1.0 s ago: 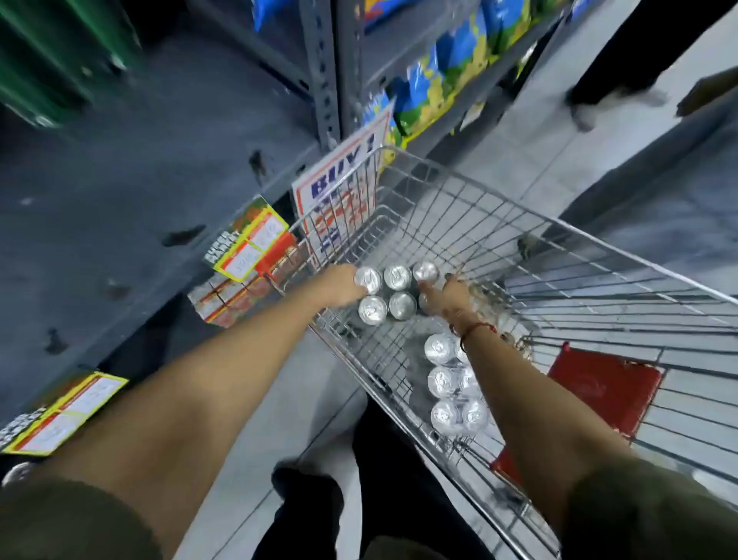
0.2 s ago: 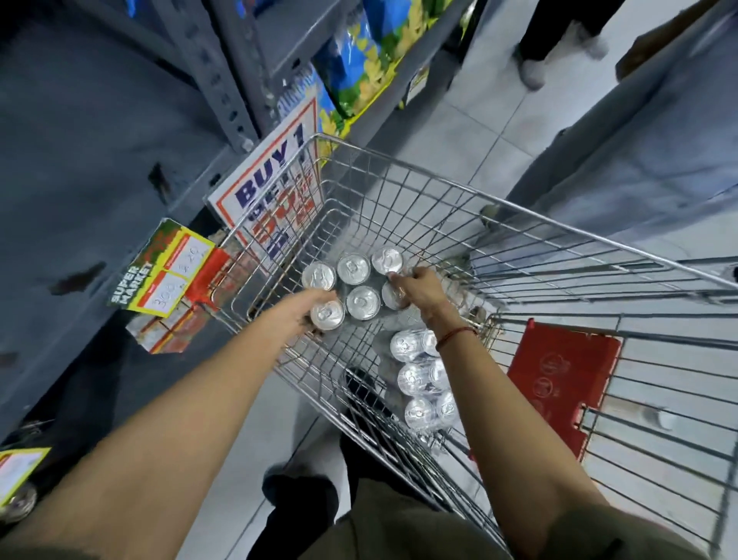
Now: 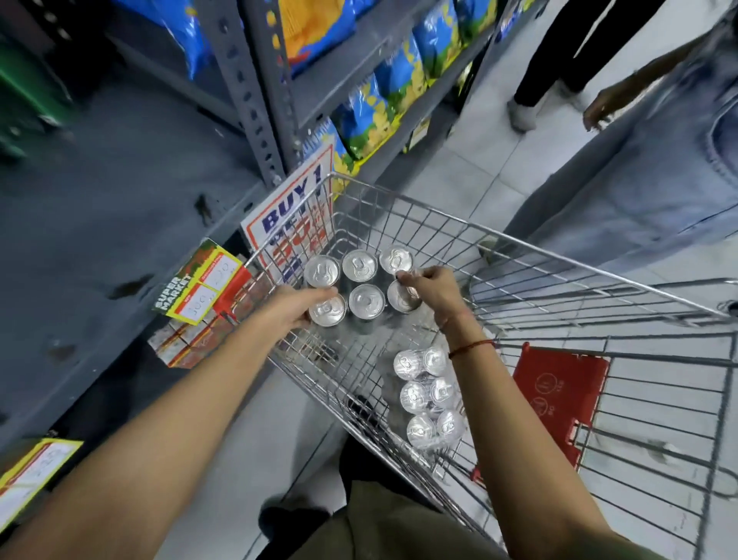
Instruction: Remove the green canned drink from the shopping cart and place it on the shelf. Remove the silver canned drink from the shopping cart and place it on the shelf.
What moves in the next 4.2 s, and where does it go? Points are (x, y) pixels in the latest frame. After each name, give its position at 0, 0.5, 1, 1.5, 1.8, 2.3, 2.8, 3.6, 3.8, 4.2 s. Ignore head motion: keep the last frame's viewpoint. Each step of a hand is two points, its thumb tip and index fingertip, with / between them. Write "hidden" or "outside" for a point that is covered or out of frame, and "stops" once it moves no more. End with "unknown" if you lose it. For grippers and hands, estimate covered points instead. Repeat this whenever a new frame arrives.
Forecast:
six-pack of green cans: (362, 285) (289, 198) (124, 177) (114, 186) (108, 178) stops
six-pack of silver Diet Coke cans: (426, 397) (426, 397) (426, 397) (426, 397) (426, 397) (425, 391) (428, 390) (410, 351) (393, 327) (144, 423)
left hand: (341, 290)/(318, 288) (185, 230)/(175, 234) outside outside (163, 229)/(106, 181) (388, 349)/(386, 330) (419, 373)/(404, 344) (378, 333)/(369, 328) (351, 302)/(336, 295) (43, 318)/(57, 338)
right hand: (395, 274)/(413, 280) (327, 155)/(344, 159) (108, 98)/(130, 82) (98, 95)/(122, 94) (272, 196)/(281, 189) (451, 389)/(451, 400) (452, 407)/(433, 409) (446, 347)/(452, 356) (434, 297)/(441, 310) (291, 184)/(331, 220)

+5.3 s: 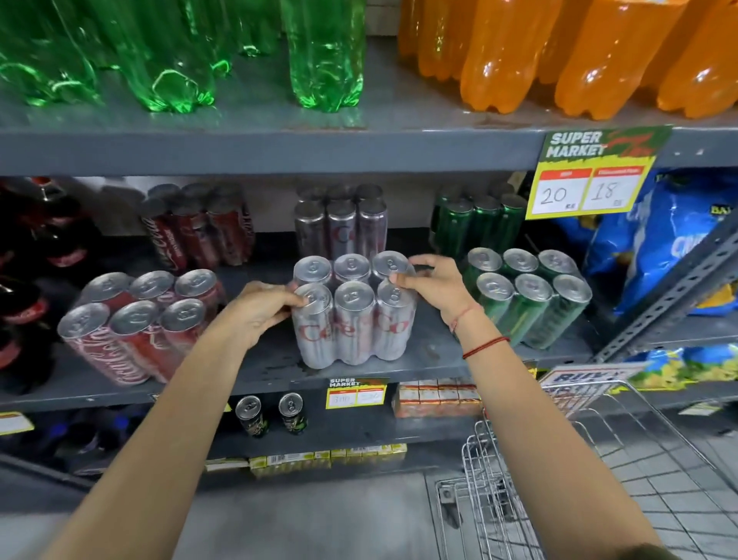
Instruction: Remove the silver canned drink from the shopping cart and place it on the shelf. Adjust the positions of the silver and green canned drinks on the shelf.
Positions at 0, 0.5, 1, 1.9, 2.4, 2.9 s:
left hand: (308, 303)/(309, 290) (337, 365)/(306, 331) (332, 363)/(303, 332) (331, 367)/(304, 335) (330, 368)/(296, 339) (468, 360)/(452, 320)
right hand: (388, 278)/(401, 265) (377, 366)/(397, 324) (375, 358)/(398, 330) (372, 362)/(394, 331) (373, 363)/(397, 326) (522, 345)/(568, 329)

